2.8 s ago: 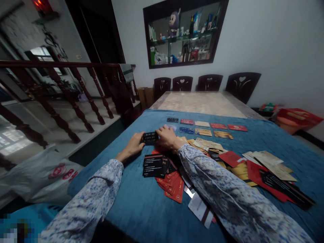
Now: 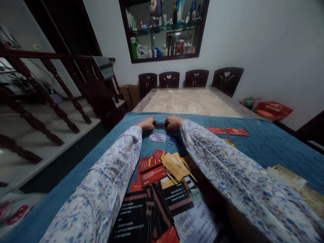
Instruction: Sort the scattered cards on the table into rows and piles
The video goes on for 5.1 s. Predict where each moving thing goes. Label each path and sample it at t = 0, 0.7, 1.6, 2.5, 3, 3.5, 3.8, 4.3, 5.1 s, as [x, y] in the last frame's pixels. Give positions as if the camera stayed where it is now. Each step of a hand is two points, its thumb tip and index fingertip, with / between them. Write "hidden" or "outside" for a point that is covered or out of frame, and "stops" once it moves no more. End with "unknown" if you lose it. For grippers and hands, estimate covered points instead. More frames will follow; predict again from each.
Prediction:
black card with white text: [131, 218] [131, 218] [131, 218] [131, 218] [131, 218] [131, 215] [130, 214] [130, 204] [129, 173]
left hand: [153, 129]/[156, 127] [152, 129]/[156, 127] [146, 132]/[149, 131] [129, 159]/[131, 161] [124, 178]/[127, 180] [128, 208]/[127, 196] [129, 215]/[128, 195] [131, 195]/[133, 186] [125, 173]/[125, 174]
right hand: [167, 129]/[166, 126] [168, 130]/[166, 126] [167, 128]/[165, 129] [155, 156]/[153, 156] [146, 181]/[145, 178] [141, 216]/[139, 196] [139, 211]/[137, 195] [135, 199]/[136, 181] [142, 172]/[138, 166]

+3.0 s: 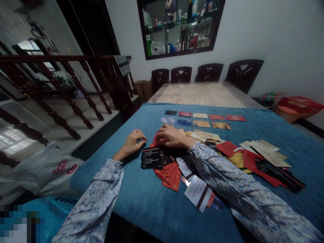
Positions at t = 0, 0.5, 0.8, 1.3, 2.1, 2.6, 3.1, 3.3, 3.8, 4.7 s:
black card with white text: [151, 158] [151, 157] [150, 156] [150, 151] [149, 135] [150, 133] [146, 131] [146, 133] stops
left hand: [145, 141]/[146, 142] [148, 156]/[147, 150] [149, 158]/[147, 150] [150, 150]/[151, 145] [146, 137]/[146, 137] [145, 135]/[145, 134] [139, 133]/[139, 126] [137, 134]/[139, 127] [138, 137]/[141, 133] [141, 139]/[143, 129]
right hand: [159, 143]/[158, 142] [156, 159]/[155, 151] [155, 156]/[153, 151] [152, 150]/[153, 143] [157, 138]/[153, 135] [158, 132]/[156, 132] [153, 129]/[151, 129] [153, 130]/[150, 130] [154, 133]/[150, 130] [155, 136]/[153, 130]

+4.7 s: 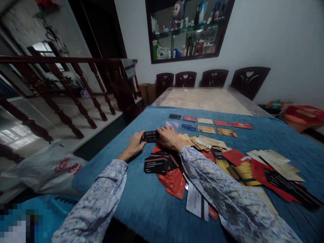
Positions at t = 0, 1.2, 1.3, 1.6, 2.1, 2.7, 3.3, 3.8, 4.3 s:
black card with white text: [151, 136] [160, 130] [161, 129] [165, 125] [169, 120] [174, 115] stops
left hand: [145, 142]/[147, 132] [152, 133]/[156, 128] [152, 132]/[156, 127] [157, 129]/[160, 124] [163, 123]/[166, 119] [168, 118]/[170, 115] stops
right hand: [158, 140]/[157, 133] [165, 135]/[166, 129] [166, 134]/[166, 128] [169, 131]/[170, 126] [173, 126]/[175, 122] [178, 120]/[179, 117] stops

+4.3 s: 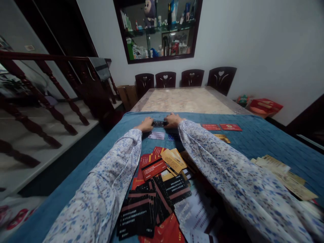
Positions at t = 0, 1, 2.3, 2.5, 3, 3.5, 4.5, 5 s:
red card with black stripe: [154, 169] [154, 169] [151, 165] [150, 164] [151, 158] [149, 155] stops
left hand: [151, 128]/[154, 123] [144, 144]/[148, 139] [139, 165]/[151, 164] [140, 159]/[151, 156] [145, 157]/[151, 156] [141, 154]/[146, 153] [137, 153]/[138, 144] [139, 157]/[143, 151]
right hand: [164, 128]/[164, 123] [163, 140]/[159, 136] [161, 164]/[159, 162] [158, 159]/[157, 160] [157, 155]/[156, 155] [158, 154]/[155, 151] [157, 148]/[153, 147] [157, 149]/[153, 147]

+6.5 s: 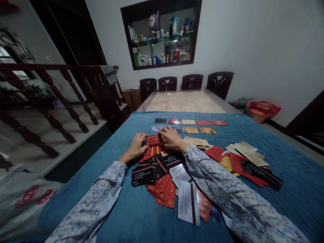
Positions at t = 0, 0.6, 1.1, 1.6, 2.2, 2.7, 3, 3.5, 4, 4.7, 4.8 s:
red card with black stripe: [152, 140] [156, 136] [164, 130] [170, 123] [174, 120] stops
left hand: [148, 145]/[149, 138] [150, 141]/[152, 135] [159, 135]/[160, 129] [165, 128]/[167, 124] [169, 124]/[170, 121] [169, 124]/[171, 121] [168, 124]/[170, 122] stops
right hand: [161, 144]/[158, 136] [162, 141]/[162, 134] [171, 135]/[170, 130] [177, 128]/[177, 125] [180, 125]/[179, 121] stops

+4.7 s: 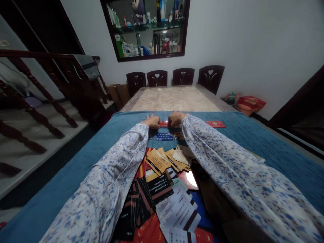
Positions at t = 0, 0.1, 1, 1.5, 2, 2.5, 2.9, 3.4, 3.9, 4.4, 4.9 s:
golden yellow card: [156, 161] [156, 161] [156, 161] [156, 161] [156, 161] [157, 160] [157, 160] [159, 160] [156, 154] stops
right hand: [171, 128]/[170, 125] [171, 127]/[170, 124] [169, 124]/[168, 126] [165, 145]/[164, 143] [159, 165]/[160, 156] [157, 173]/[164, 163] [161, 171]/[165, 164] [171, 157]/[165, 155] [167, 152]/[161, 144] [166, 150]/[160, 144] [166, 154]/[161, 143]

